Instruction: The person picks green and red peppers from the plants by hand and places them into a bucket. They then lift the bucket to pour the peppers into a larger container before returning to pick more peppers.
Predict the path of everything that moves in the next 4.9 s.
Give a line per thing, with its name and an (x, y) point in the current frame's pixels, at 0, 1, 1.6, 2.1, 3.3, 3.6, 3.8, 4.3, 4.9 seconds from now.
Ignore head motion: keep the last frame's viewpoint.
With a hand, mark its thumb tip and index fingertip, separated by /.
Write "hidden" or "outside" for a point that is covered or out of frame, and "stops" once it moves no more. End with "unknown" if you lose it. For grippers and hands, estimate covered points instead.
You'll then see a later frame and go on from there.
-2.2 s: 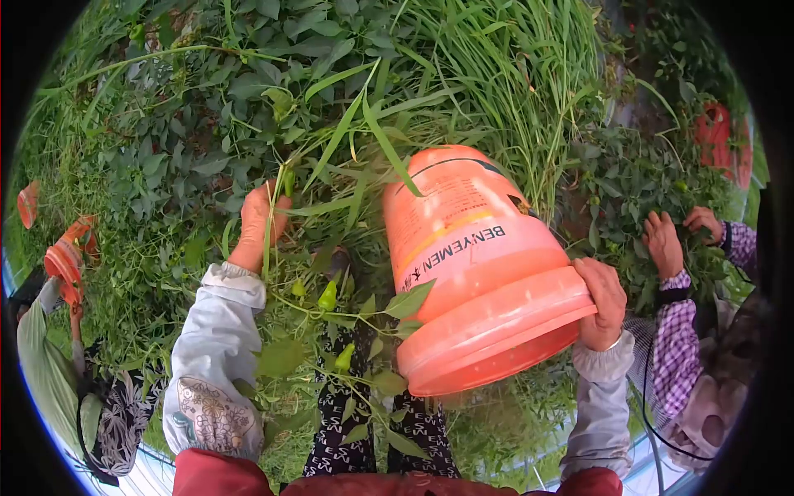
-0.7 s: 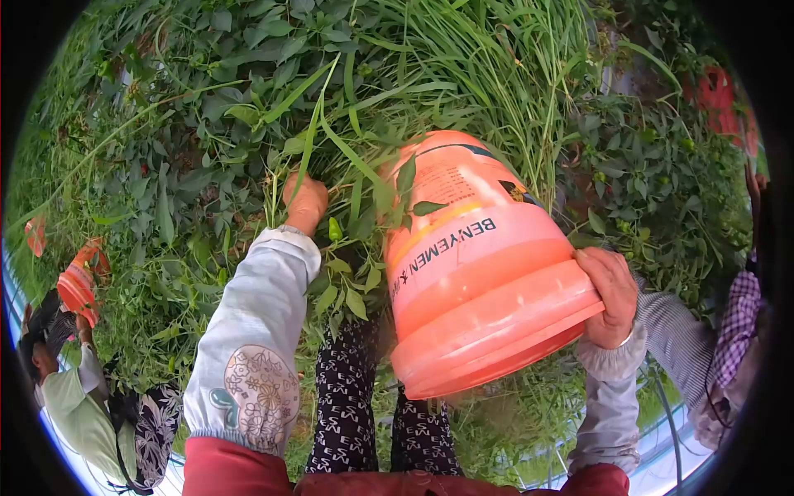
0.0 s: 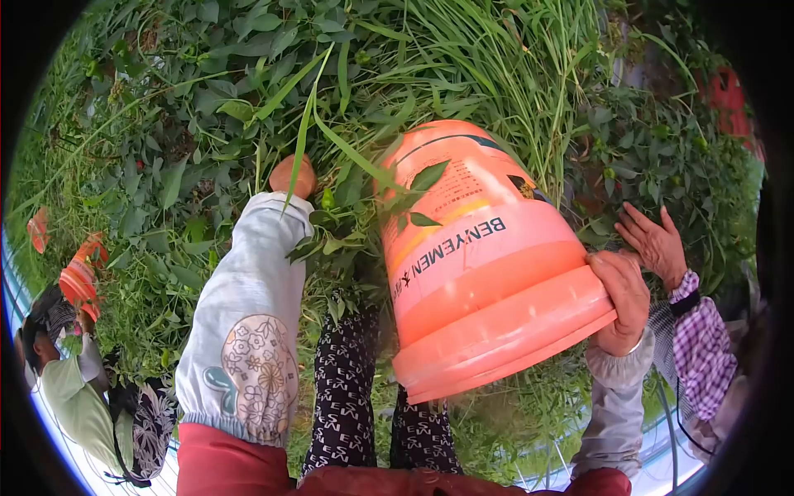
orange plastic bucket: (486, 263) (482, 257) (455, 258) (457, 292) (494, 326) stops
leafy branch with green peppers: (341, 217) (299, 245) (160, 284) hidden hidden hidden hidden hidden hidden
left hand: (306, 174)/(303, 168) (276, 151)/(280, 152) (119, 260)/(117, 236) unknown
right hand: (583, 300)/(595, 260) (596, 274)/(594, 232) (545, 225)/(536, 167) (376, 446)/(293, 382) unknown

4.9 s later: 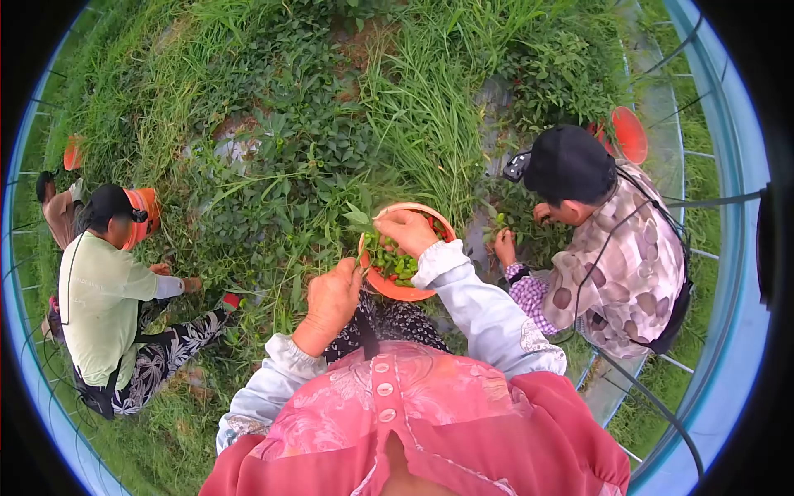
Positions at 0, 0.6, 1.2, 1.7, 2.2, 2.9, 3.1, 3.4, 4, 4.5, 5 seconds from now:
orange plastic bucket: (408, 250) (408, 250) (408, 250) (408, 250) (408, 250) (408, 250) (408, 250) (408, 250) (408, 250) (408, 250) (420, 236)
leafy branch with green peppers: (375, 238) (409, 270) (402, 279) hidden hidden hidden hidden hidden hidden hidden hidden
left hand: (360, 271)/(352, 264) (405, 310)/(400, 298) (397, 319)/(388, 318) (317, 353)/(310, 350) (327, 342)/(327, 339) (315, 226)/(313, 223) (309, 215)/(312, 212) (299, 217)/(299, 216) (301, 217)/(306, 215) (288, 219)/(291, 219) (344, 239)/(348, 237)
right hand: (379, 225)/(380, 224) (418, 272)/(402, 270) (408, 279)/(416, 269) (425, 255)/(431, 239) (404, 234)/(402, 229) (395, 254)/(392, 250) (397, 256)/(393, 252) (395, 257)/(392, 254) (394, 261)/(391, 258) (399, 247)/(396, 244) (426, 214)/(423, 209)

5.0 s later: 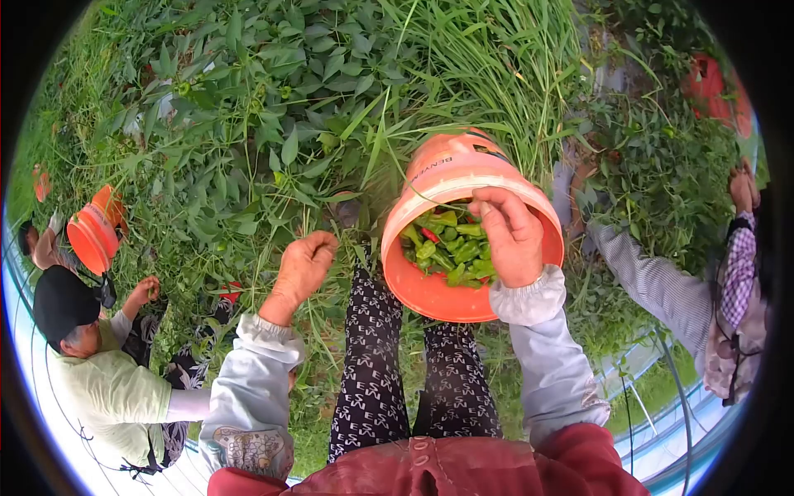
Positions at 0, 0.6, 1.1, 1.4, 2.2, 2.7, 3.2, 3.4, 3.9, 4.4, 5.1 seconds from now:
orange plastic bucket: (469, 227) (461, 220) (458, 217) (458, 214) (462, 213) (465, 217) (461, 218) (463, 218) (471, 220) (453, 219) (494, 69)
bushy pepper plant: hidden (283, 71) (283, 71) (283, 71) (303, 81) (256, 113) (205, 99) (189, 107) (211, 113) (217, 101) (223, 115)
left hand: (325, 247)/(333, 239) (361, 134)/(355, 106) (370, 110)/(370, 85) (365, 87)/(350, 65) (348, 124)/(345, 103) (280, 136)/(280, 124) (203, 107)/(205, 101) (179, 123)/(184, 118) (177, 127)/(184, 121) (184, 126)/(188, 122) (193, 134)/(196, 127)
right hand: (485, 210)/(478, 196) (528, 176)/(526, 165) (529, 178)/(527, 163) (528, 180)/(526, 164) (528, 179)/(527, 163) (529, 174)/(527, 162) (529, 171)/(522, 159) (523, 168)/(521, 157) (546, 226)/(554, 185) (558, 238)/(560, 176) (584, 76)/(576, 55)

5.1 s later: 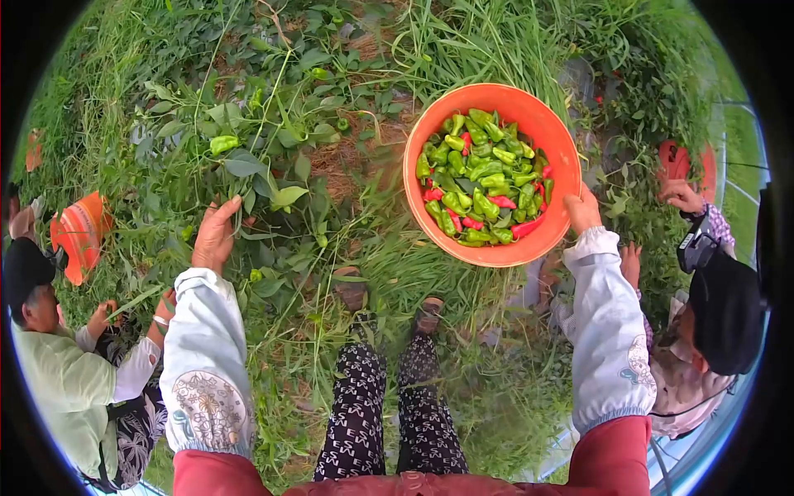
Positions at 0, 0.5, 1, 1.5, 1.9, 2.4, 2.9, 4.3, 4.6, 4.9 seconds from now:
bushy pepper plant: (248, 174) (251, 170) (255, 167) (266, 176) (271, 182) (274, 210) (282, 219) (276, 238) (267, 235) (267, 241)
plump green pepper: (223, 144) (223, 144) (223, 144) (223, 144) (223, 144) (320, 192) (314, 312) (343, 236) (376, 271) (416, 297)
left hand: (236, 199)/(236, 190) (243, 194)/(243, 185) (249, 183)/(252, 179) (270, 191)/(271, 180) (282, 199)/(285, 196) (286, 224)/(280, 203) (294, 224)/(293, 203) (280, 242)/(281, 224) (272, 226)/(274, 214) (273, 232)/(277, 224)
right hand: (566, 197)/(563, 176) (567, 197)/(570, 184) (307, 206)/(303, 189) (284, 216)/(289, 201) (305, 234)/(303, 233) (327, 210)/(326, 187) (323, 336)/(305, 315) (327, 253)/(328, 246) (374, 272)/(372, 265) (410, 292)/(410, 292)

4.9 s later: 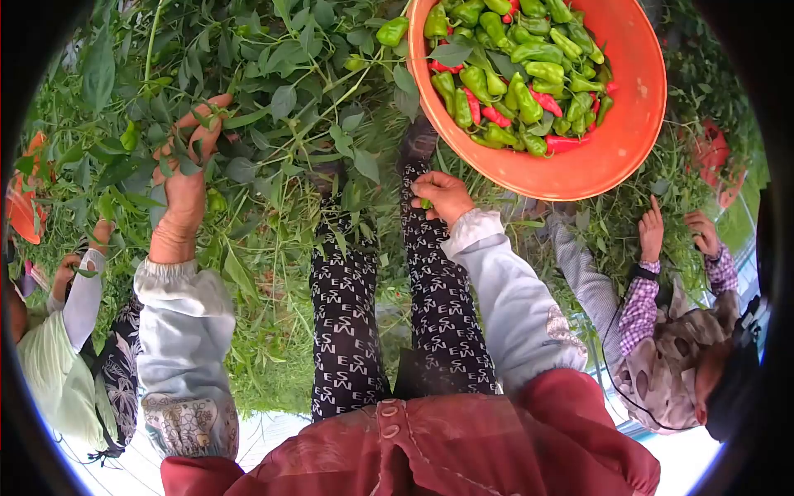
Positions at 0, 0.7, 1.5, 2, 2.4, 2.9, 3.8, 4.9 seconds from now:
bushy pepper plant: (217, 124) (262, 109) (228, 102) stops
small green pepper: hidden hidden hidden hidden hidden hidden (320, 177) (319, 251)
left hand: (213, 118)/(223, 103) (198, 128)/(218, 109) (213, 255)/(232, 227) (238, 258)/(246, 233) (248, 249)/(265, 224) (286, 104)/(294, 89) (275, 167)/(281, 138) (327, 255)/(331, 221)
right hand: (413, 187)/(412, 186) (373, 209)/(372, 203) (597, 159)/(612, 113) (337, 164)/(326, 148) (326, 122)/(357, 113) (317, 151)/(324, 126) (341, 185)/(336, 166) (376, 195)/(394, 152)

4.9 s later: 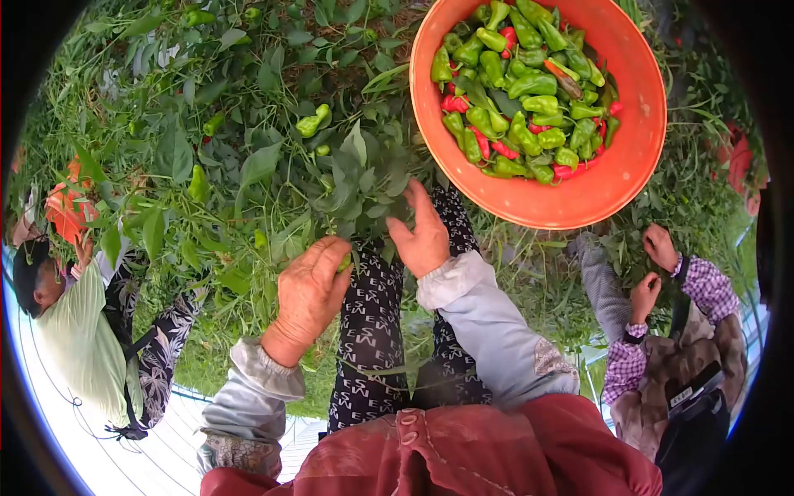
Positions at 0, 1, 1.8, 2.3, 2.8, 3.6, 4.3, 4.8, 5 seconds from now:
slender green pepper: (313, 120) (321, 129) (312, 225) (328, 202) (342, 182) (319, 246) hidden hidden hidden
small green pepper: hidden hidden hidden hidden hidden hidden (324, 170) (367, 169) (377, 173)
left hand: (345, 270)/(347, 246) (310, 142)/(312, 126) (324, 228)/(316, 219) (332, 161)/(336, 155) (332, 197)/(339, 173) (318, 257)/(331, 236) (291, 196)/(296, 181) (258, 220)/(269, 202) (262, 225)/(274, 207)
right hand: (391, 219)/(409, 181) (333, 248)/(328, 238) (357, 254)/(350, 243) (341, 259)/(346, 253) (351, 259)/(348, 243) (298, 201)/(310, 202) (332, 190)/(329, 181) (362, 182)/(361, 165) (372, 182)/(372, 168)

